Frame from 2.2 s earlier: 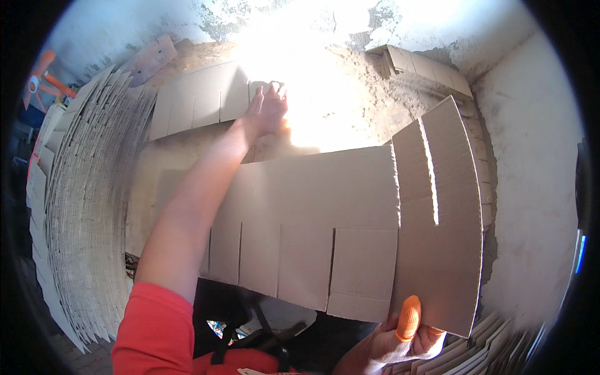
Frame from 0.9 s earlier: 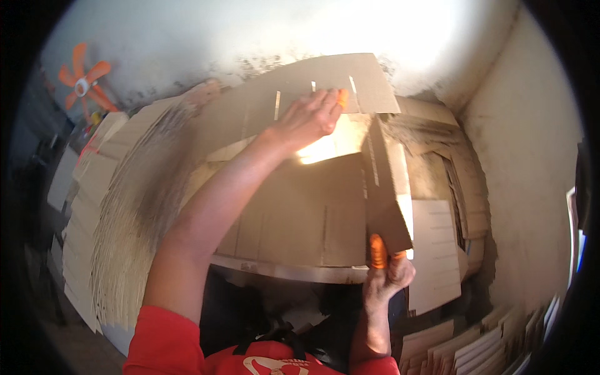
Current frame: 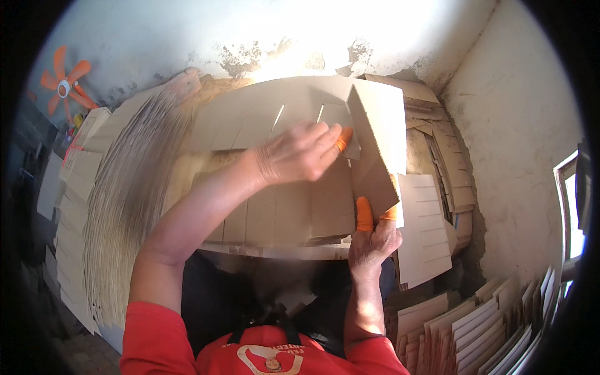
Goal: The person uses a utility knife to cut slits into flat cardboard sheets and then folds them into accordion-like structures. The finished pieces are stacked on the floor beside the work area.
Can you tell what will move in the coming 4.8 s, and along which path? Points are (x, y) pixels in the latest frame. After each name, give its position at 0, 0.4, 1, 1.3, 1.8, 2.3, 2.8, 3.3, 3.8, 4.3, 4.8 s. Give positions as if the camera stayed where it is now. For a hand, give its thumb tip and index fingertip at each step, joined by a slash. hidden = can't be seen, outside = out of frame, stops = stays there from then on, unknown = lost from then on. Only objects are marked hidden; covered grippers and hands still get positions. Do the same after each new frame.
cardboard divider grid assembly: (300, 206) (319, 253) (303, 188) (263, 194) (252, 194) stops
long slotted cardboard strip: (291, 117) (268, 181) (278, 156) (232, 158) (217, 155) stops
left hand: (319, 146)/(325, 141) (323, 233)/(327, 180) (197, 208)/(204, 185) (179, 228)/(156, 189) (137, 208)/(147, 194) (131, 197)/(140, 183) (167, 253)/(159, 243) (182, 271)/(165, 258) (198, 272)/(171, 254) (195, 266)/(172, 250) (199, 264)/(175, 250)
right hand: (363, 203)/(390, 184) (374, 189)/(390, 154) (342, 127)/(349, 122) (328, 151)/(342, 116) (387, 229)/(382, 219) (410, 217)/(412, 201) (411, 245)/(412, 232) (421, 254)/(424, 240) (422, 237)/(427, 226) (376, 215)/(380, 205) (382, 217)/(384, 209)

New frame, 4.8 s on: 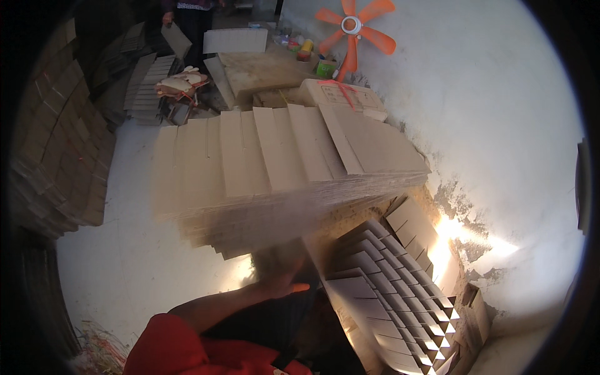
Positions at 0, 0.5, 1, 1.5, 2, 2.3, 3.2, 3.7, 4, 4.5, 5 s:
short six-slot cardboard sheet: hidden hidden outside (487, 358) (463, 356) (454, 346) (456, 348) (459, 341) (457, 340) (455, 343) (449, 340)
left hand: (305, 288)/(301, 257) (324, 234)/(328, 228) (323, 220)/(325, 216) (367, 304)/(384, 285) (395, 347)/(404, 344) (397, 350)/(396, 350) (404, 361)/(398, 357) (417, 345)/(422, 339) (413, 345)/(407, 343) (410, 344)/(406, 342) (408, 347)/(407, 345)
right hand: (403, 374)/(407, 372) outside outside unknown

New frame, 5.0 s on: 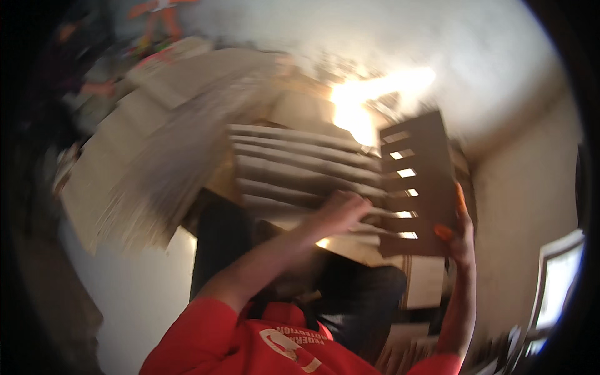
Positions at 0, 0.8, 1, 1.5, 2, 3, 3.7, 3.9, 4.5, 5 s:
cardboard divider grid assembly: (307, 178) (313, 182) (304, 175) (313, 186) (311, 194) (319, 190) stops
long slotted cardboard strip: (300, 136) (303, 141) (307, 137) (313, 138) (303, 153) (292, 141) stops
short six-slot cardboard sheet: (417, 186) (421, 186) (413, 180) (412, 176) (412, 178) (403, 178) (408, 183) stops
left hand: (362, 213)/(360, 212) (342, 143)/(340, 139) (304, 107)/(301, 102) (325, 140)/(319, 134) (349, 148)/(351, 150) (279, 127)/(271, 115) (299, 131)/(291, 123) (296, 126)/(288, 119) (294, 123)/(285, 120) (290, 125)/(283, 120)
right hand: (443, 226)/(455, 183) (447, 232)/(459, 183) (444, 228)/(454, 179) (443, 225)/(454, 177) (443, 232)/(454, 184) (439, 215)/(448, 188) (420, 288)/(418, 293) (419, 285)/(417, 290) (417, 285)/(413, 290) (414, 288)/(409, 293)

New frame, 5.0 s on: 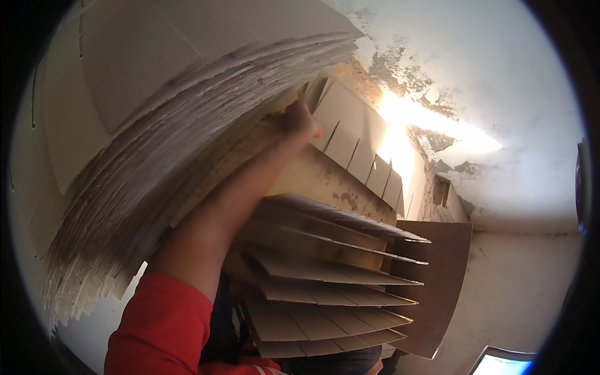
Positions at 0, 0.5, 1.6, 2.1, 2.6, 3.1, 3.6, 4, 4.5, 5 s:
cardboard divider grid assembly: (328, 277) (328, 277) (328, 277) (328, 277) (328, 277) (328, 277) (344, 269) (348, 268) (332, 235) (331, 238)
long slotted cardboard strip: (342, 216) (342, 216) (342, 216) (342, 216) (342, 216) (342, 216) (342, 216) (342, 216) (367, 205) (370, 206)
short six-slot cardboard sheet: (431, 284) (431, 284) (431, 284) (431, 284) (431, 284) (418, 287) (412, 290) (412, 283) (409, 297) (408, 294)
bunch of long slotted cardboard strips: (361, 145) (374, 149) hidden hidden hidden hidden hidden hidden hidden hidden
left hand: (315, 129)/(308, 119) (331, 127)/(326, 111) unknown
right hand: (374, 341)/(367, 340) (373, 347)/(365, 346) (369, 336)/(362, 333) (373, 342)/(373, 337) (416, 352)/(449, 344) (419, 339)/(440, 320) (404, 345)/(425, 328) (419, 323)/(441, 306) (414, 335)/(437, 317) (424, 322)/(447, 306)

